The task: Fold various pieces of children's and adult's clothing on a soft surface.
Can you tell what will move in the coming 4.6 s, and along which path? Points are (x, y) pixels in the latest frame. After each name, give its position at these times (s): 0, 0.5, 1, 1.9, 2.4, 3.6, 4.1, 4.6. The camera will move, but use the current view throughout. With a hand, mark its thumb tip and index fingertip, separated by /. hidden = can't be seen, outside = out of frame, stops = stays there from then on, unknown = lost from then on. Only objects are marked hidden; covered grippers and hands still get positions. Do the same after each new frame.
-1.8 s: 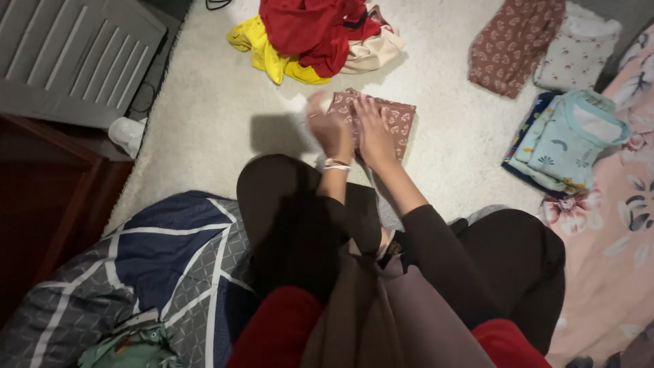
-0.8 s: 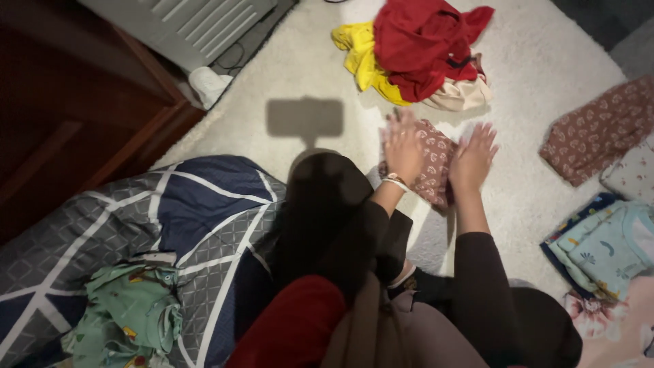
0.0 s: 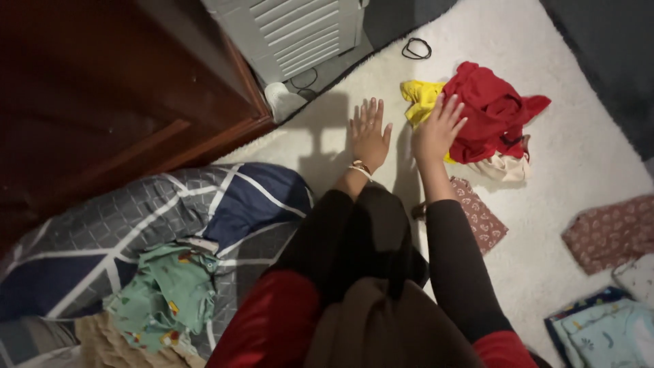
brown patterned shirt: (473, 217) (473, 217) (473, 217) (473, 217) (463, 196) outside (645, 235) (645, 235)
red car-print T-shirt: (487, 110) (464, 99) (426, 102) (426, 103) (396, 135) (396, 135) (396, 135) (401, 143)
left hand: (388, 126)/(379, 101) (380, 141)/(376, 99) (371, 135)/(374, 101) (409, 115)/(427, 80) (452, 168)/(464, 154) (521, 252)/(527, 244) (475, 173)/(486, 161) (454, 159)/(459, 146)
right hand: (424, 122)/(444, 93) (414, 107)/(420, 94) (378, 121)/(380, 113) (415, 107)/(419, 109) (482, 219)/(496, 226) (621, 236)/(628, 225) (499, 208)/(512, 198) (445, 163)/(441, 160)

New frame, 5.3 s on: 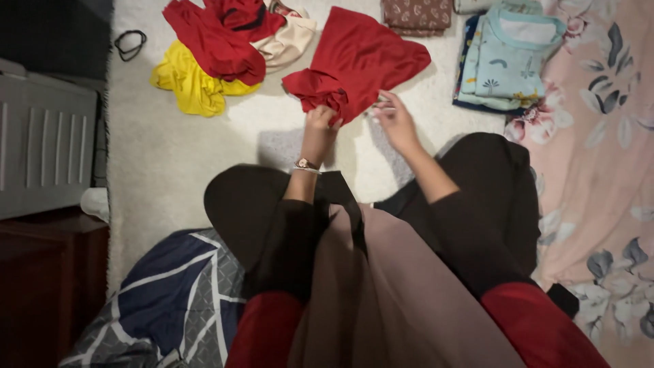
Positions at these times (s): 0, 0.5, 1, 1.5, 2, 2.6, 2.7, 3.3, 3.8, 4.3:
red car-print T-shirt: (355, 66) (361, 86) (356, 116) (360, 116) (353, 130) (363, 143) (360, 138) (373, 126) (370, 121) (380, 113)
left hand: (338, 121)/(334, 115) (340, 126)/(327, 110) (316, 118)/(335, 112) (351, 140)/(354, 117) (331, 123)/(344, 119) (347, 129)/(352, 110) (343, 123)/(354, 117) (347, 119)/(351, 111) (317, 107)/(328, 100) (345, 120)/(351, 113)
right hand: (378, 113)/(381, 95) (368, 116)/(361, 117) (390, 115)/(381, 108) (389, 116)/(376, 109) (381, 133)/(373, 113) (371, 128)/(357, 118) (365, 131)/(359, 115) (400, 104)/(381, 98) (420, 90)/(407, 79) (352, 141)/(361, 107)

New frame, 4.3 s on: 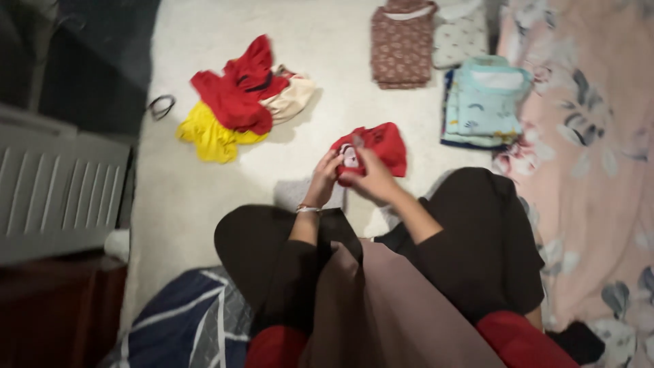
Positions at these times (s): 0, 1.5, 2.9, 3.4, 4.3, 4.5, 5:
red car-print T-shirt: (372, 153) (347, 112) (350, 139) (367, 55) (353, 124) (352, 126) (355, 130)
left hand: (339, 158)/(344, 152) (273, 105)/(282, 111) (322, 106)/(319, 111) (287, 74)/(290, 42) (315, 184)/(292, 166) (307, 189)/(287, 177) (311, 195)/(300, 197)
right hand: (344, 175)/(352, 146) (435, 107)/(431, 103) (400, 137)/(400, 139) (500, 68)/(499, 59) (421, 158)/(426, 141) (424, 167)/(420, 155) (425, 169)/(421, 167)

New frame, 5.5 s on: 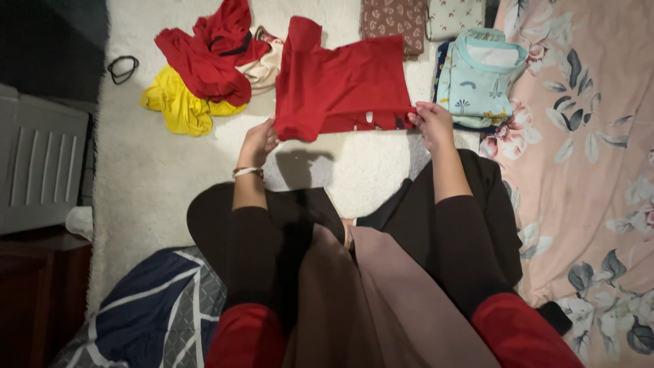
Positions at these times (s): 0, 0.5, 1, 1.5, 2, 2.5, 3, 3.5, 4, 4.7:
red car-print T-shirt: (339, 87) (342, 84) (343, 91) (339, 96) (339, 99) (342, 99) (341, 98) (344, 101) (348, 103) (348, 97)
left hand: (271, 117)/(268, 132) (291, 126)/(277, 121) (295, 133)/(275, 106) (282, 109)/(276, 103) (292, 119)/(285, 110) (291, 123)/(289, 102) (295, 129)/(279, 114) (282, 139)/(273, 136) (322, 135)/(321, 116) (296, 57)/(280, 51)
right hand: (419, 107)/(416, 104) (398, 113)/(409, 112) (409, 118)/(420, 104) (406, 103)/(411, 101) (407, 112)/(414, 109) (392, 109)/(398, 90) (396, 114)/(415, 95) (413, 122)/(424, 115) (339, 139)/(339, 114) (400, 59)/(411, 53)

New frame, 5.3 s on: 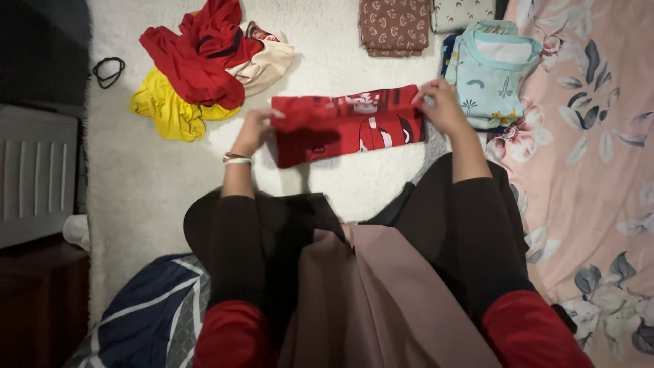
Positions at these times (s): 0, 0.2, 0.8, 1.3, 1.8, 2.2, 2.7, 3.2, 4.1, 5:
red car-print T-shirt: (347, 124) (345, 127) (342, 129) (343, 129) (343, 129) (351, 127) (322, 131) (321, 131) (321, 131) (380, 37)
left hand: (272, 130)/(284, 120) (275, 135)/(288, 133) (281, 137)/(267, 126) (325, 138)/(329, 111) (303, 129)/(288, 108) (300, 138)/(288, 117) (279, 126)/(301, 120) (294, 132)/(291, 117) (314, 141)/(302, 118) (369, 112)/(354, 82)
right hand: (415, 103)/(416, 99) (415, 110)/(410, 107) (342, 139)/(342, 115) (331, 144)/(330, 119) (403, 109)/(424, 94) (419, 103)/(421, 101) (294, 159)/(303, 153) (296, 136)/(296, 112) (327, 136)/(328, 112) (402, 64)/(408, 50)

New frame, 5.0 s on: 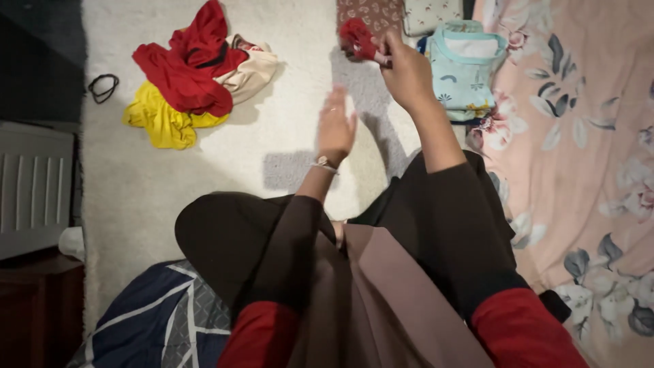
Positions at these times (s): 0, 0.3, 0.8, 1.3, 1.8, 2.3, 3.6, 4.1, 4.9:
red car-print T-shirt: (360, 41) (404, 91) (397, 96) stops
red garment with black trim: (184, 82) (184, 82) (184, 82) (184, 82) (217, 111) (297, 145) (311, 103) (311, 105) (309, 110)
left hand: (355, 112)/(339, 85) (382, 135)/(377, 115) (332, 141)/(334, 129) (233, 129)/(226, 121) (214, 118)/(202, 116) (288, 136)/(282, 132) (301, 144)/(294, 134) (282, 130)/(296, 136) (318, 157)/(322, 155)
right hand: (382, 65)/(386, 51) (399, 124)/(395, 97) (354, 143)/(341, 122) (236, 129)/(220, 108) (262, 135)/(252, 129) (342, 149)/(337, 147) (340, 143)/(341, 123) (358, 133)/(348, 102) (331, 149)/(318, 129)

